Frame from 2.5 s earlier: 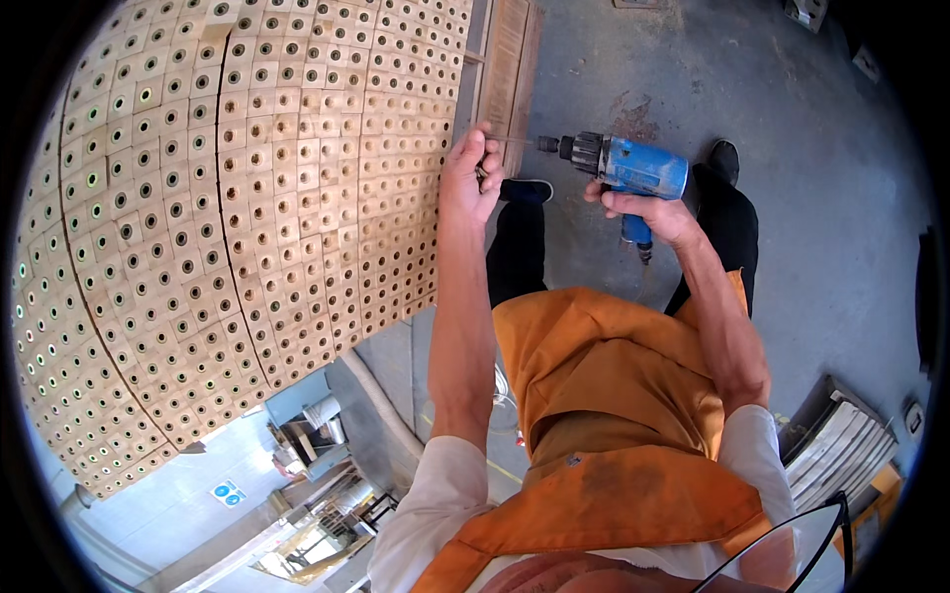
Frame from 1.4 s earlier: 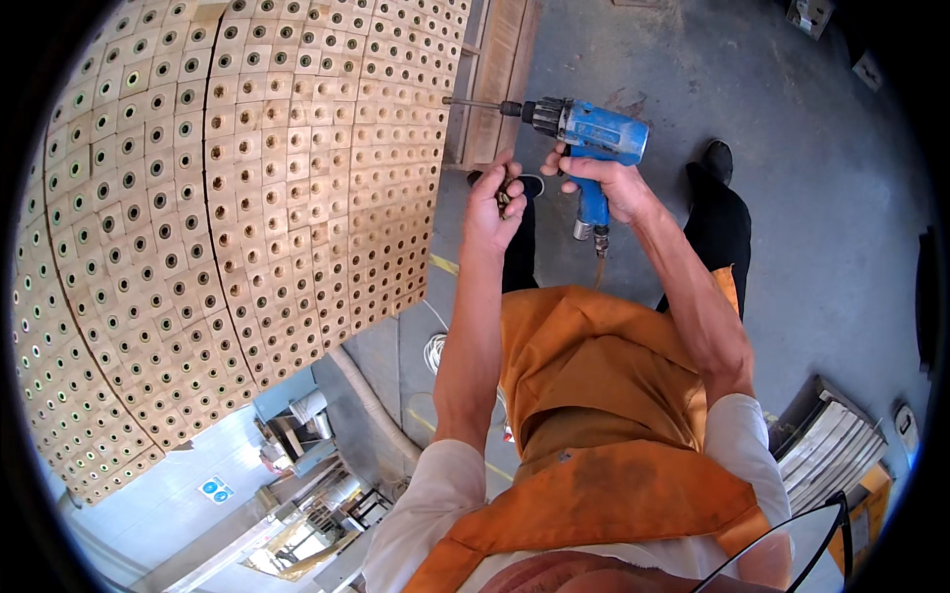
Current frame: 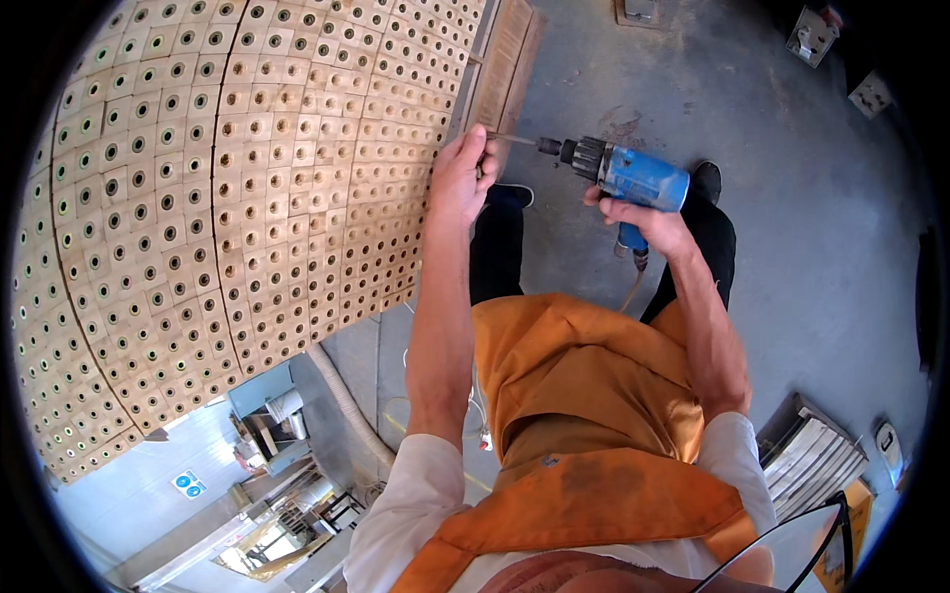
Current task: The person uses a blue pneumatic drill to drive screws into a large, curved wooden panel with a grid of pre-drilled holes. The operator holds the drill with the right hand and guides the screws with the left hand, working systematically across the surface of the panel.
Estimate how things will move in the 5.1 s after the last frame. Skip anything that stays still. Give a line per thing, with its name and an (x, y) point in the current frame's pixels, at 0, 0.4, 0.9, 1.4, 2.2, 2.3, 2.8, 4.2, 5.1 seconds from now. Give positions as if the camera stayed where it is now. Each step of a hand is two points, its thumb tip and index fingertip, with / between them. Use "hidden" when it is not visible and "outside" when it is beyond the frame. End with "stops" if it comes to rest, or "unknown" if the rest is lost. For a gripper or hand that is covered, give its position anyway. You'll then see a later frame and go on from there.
blue pneumatic drill: (632, 175) (585, 142) (581, 135) (618, 155) (584, 155) (586, 153) (574, 148) (572, 168) (575, 167)
handful of brass-colored screws: (479, 170) (470, 138) (490, 178) (468, 174) (465, 158) (468, 157) (493, 210) (464, 180) (478, 220)
left hand: (480, 128)/(492, 129) (451, 106)/(464, 97) (483, 145)/(497, 142) (446, 138)/(465, 131) (441, 124)/(457, 112) (447, 125)/(463, 114) (481, 174)/(496, 167) (449, 146)/(461, 140) (465, 191)/(485, 189)
right hand: (605, 204)/(597, 186) (556, 168)/(551, 155) (552, 164)/(545, 149) (594, 192)/(584, 179) (557, 185)/(551, 168) (553, 181)/(547, 165) (549, 180)/(544, 165) (543, 201)/(538, 189) (548, 201)/(542, 180)

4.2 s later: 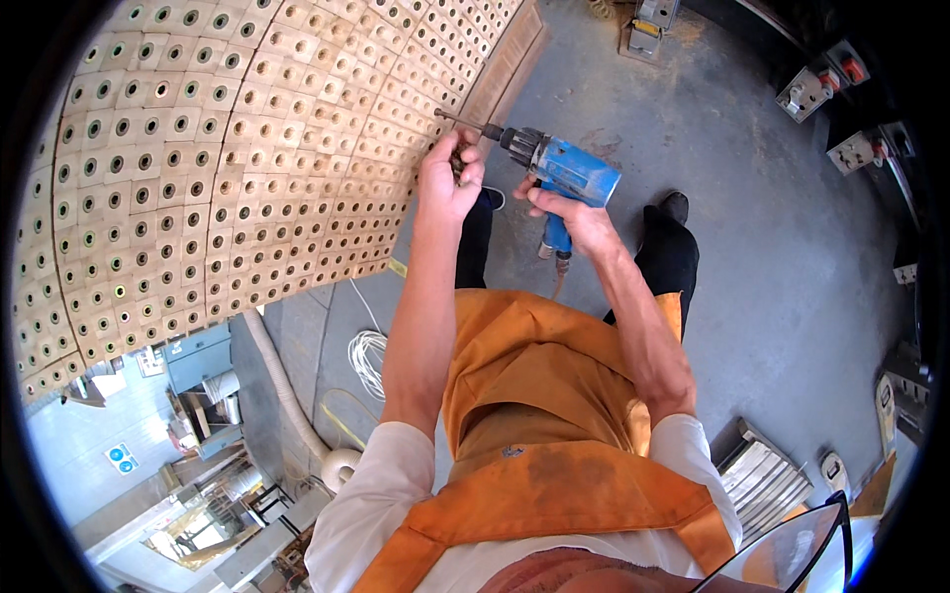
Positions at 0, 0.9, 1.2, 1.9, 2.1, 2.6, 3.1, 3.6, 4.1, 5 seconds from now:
blue pneumatic drill: (566, 166) (569, 166) (594, 199) (559, 181) (557, 178) (560, 175) (585, 219) (612, 226) (563, 190) (561, 180)
handful of brass-colored screws: (457, 163) (463, 205) (447, 181) (451, 169) (464, 211) (507, 273) (439, 229) (464, 194) (439, 162) (445, 203)
left hand: (449, 128)/(463, 125) (456, 174)/(474, 176) (435, 151)/(453, 148) (440, 136)/(459, 132) (454, 173)/(472, 172) (508, 246)/(522, 251) (436, 189)/(446, 181) (466, 158)/(477, 164) (430, 130)/(445, 121) (438, 170)/(452, 161)
right hand: (533, 192)/(530, 181) (539, 192)/(535, 173) (567, 227)/(559, 210) (526, 203)/(525, 194) (525, 203)/(522, 192) (530, 200)/(526, 182) (554, 246)/(551, 224) (583, 254)/(576, 237) (529, 217)/(527, 199) (529, 206)/(523, 190)

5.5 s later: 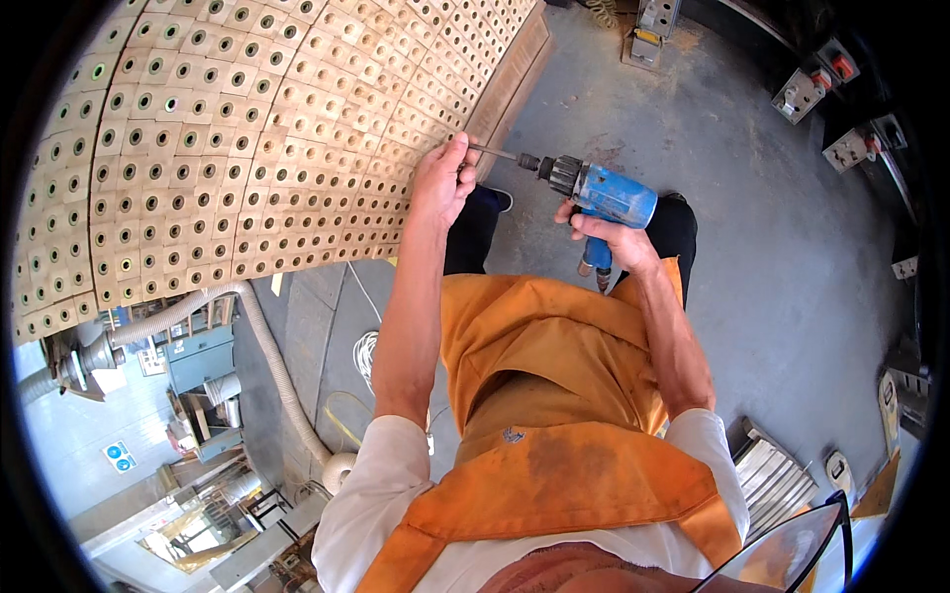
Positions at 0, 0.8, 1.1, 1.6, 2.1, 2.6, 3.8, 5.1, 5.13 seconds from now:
blue pneumatic drill: (603, 193) (576, 177) (567, 155) (564, 153) (604, 176) (564, 154) (575, 157) (613, 167) (611, 168)
handful of brass-colored screws: (460, 173) (456, 147) (474, 172) (474, 205) (449, 170) (456, 150) (442, 133) (447, 155) (447, 154)
left hand: (459, 136)/(473, 144) (443, 116)/(461, 108) (466, 136)/(484, 131) (474, 178)/(486, 165) (439, 134)/(460, 135) (439, 116)/(457, 119) (428, 100)/(449, 96) (441, 115)/(460, 115) (442, 112)/(460, 111)
right hand: (577, 220)/(570, 204) (543, 201)/(539, 186) (537, 186)/(534, 170) (533, 181)/(529, 166) (574, 209)/(565, 192) (531, 180)/(527, 167) (539, 184)/(534, 165) (580, 197)/(570, 181) (578, 196)/(568, 179)

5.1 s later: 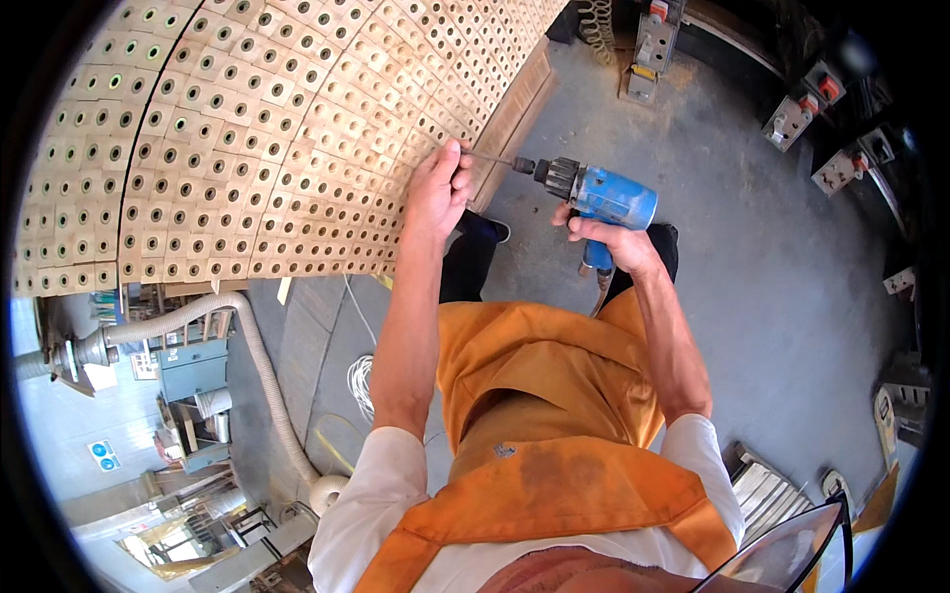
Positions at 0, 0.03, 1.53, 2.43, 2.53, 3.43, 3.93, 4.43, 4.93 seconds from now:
blue pneumatic drill: (604, 194) (602, 196) (604, 192) (564, 162) (563, 160) (563, 164) (604, 191) (599, 199) (566, 170)
handful of brass-colored screws: (453, 181) (453, 180) (459, 177) (501, 229) (497, 238) (451, 163) (454, 184) (464, 180) (487, 199)
left hand: (449, 143)/(467, 144) (450, 140)/(466, 141) (460, 144)/(477, 149) (500, 206)/(516, 206) (498, 209)/(513, 207) (444, 129)/(454, 126) (455, 148)/(466, 144) (465, 145)/(478, 143) (491, 175)/(501, 167)
right hand: (573, 222)/(564, 208) (571, 221)/(563, 206) (579, 218)/(570, 203) (536, 189)/(533, 176) (537, 187)/(532, 173) (534, 190)/(530, 170) (577, 215)/(568, 199) (569, 222)/(563, 207) (537, 195)/(534, 183)

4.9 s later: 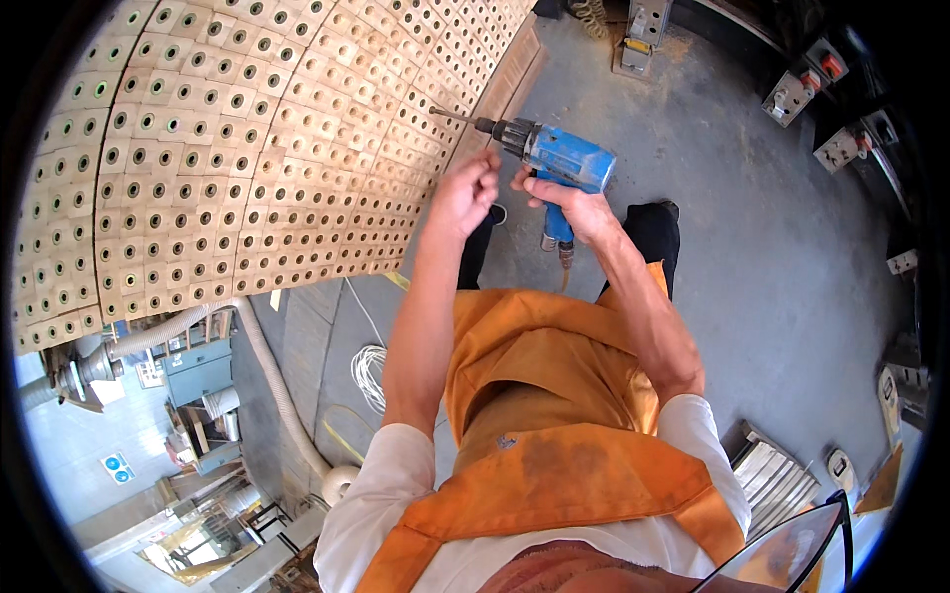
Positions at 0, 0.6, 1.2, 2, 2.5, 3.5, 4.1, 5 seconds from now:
blue pneumatic drill: (560, 154) (558, 152) (596, 185) (565, 177) (559, 159) (570, 163) (568, 147) (608, 184)
handful of brass-colored screws: (478, 187) (496, 223) (452, 174) (457, 153) (479, 209) (462, 143) (513, 252) hidden
left hand: (481, 161)/(492, 152) (495, 206)/(508, 209) (440, 141)/(458, 139) (447, 122)/(462, 117) (483, 178)/(492, 177) (453, 111)/(465, 108) (510, 232)/(524, 234) (475, 121)/(484, 137)
right hand: (530, 182)/(526, 169) (530, 179)/(526, 164) (568, 210)/(560, 196) (537, 198)/(532, 184) (534, 183)/(529, 170) (544, 184)/(540, 171) (541, 171)/(536, 156) (583, 209)/(574, 194)

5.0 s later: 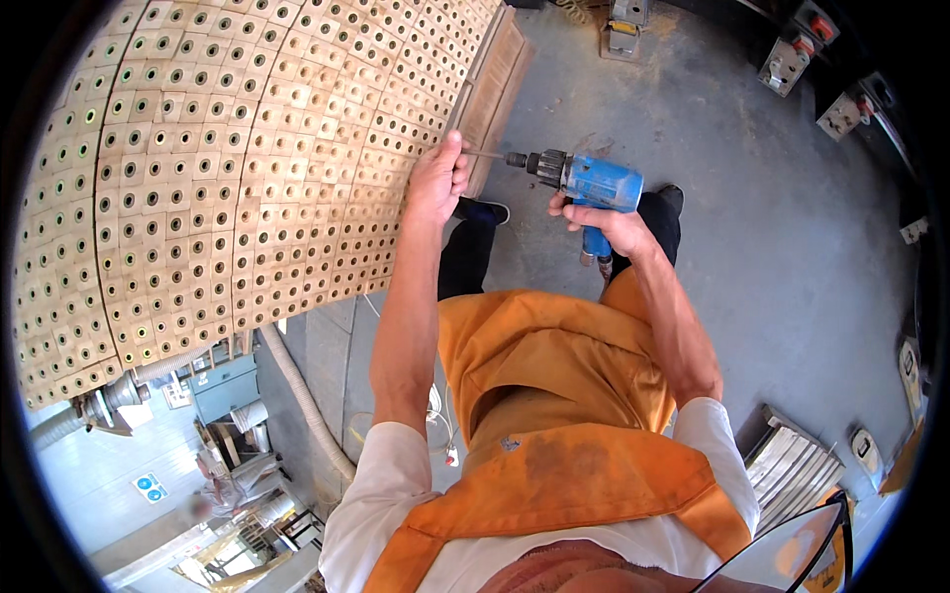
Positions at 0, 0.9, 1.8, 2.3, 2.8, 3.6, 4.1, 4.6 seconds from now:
blue pneumatic drill: (592, 181) (599, 175) (599, 195) (596, 216) (553, 156) (553, 133) (590, 162) (572, 150)
left hand: (452, 132)/(465, 145) (459, 116)/(468, 129) (452, 128)/(477, 128) (460, 141)/(480, 152) (436, 109)/(447, 96) (476, 190)/(487, 187) (432, 134)/(449, 133) (433, 103)/(446, 102)
right hand: (568, 210)/(559, 195) (567, 204)/(560, 190) (565, 220)/(559, 207) (568, 241)/(563, 219) (524, 178)/(519, 165) (527, 159)/(523, 146) (564, 192)/(555, 176) (540, 175)/(536, 160)

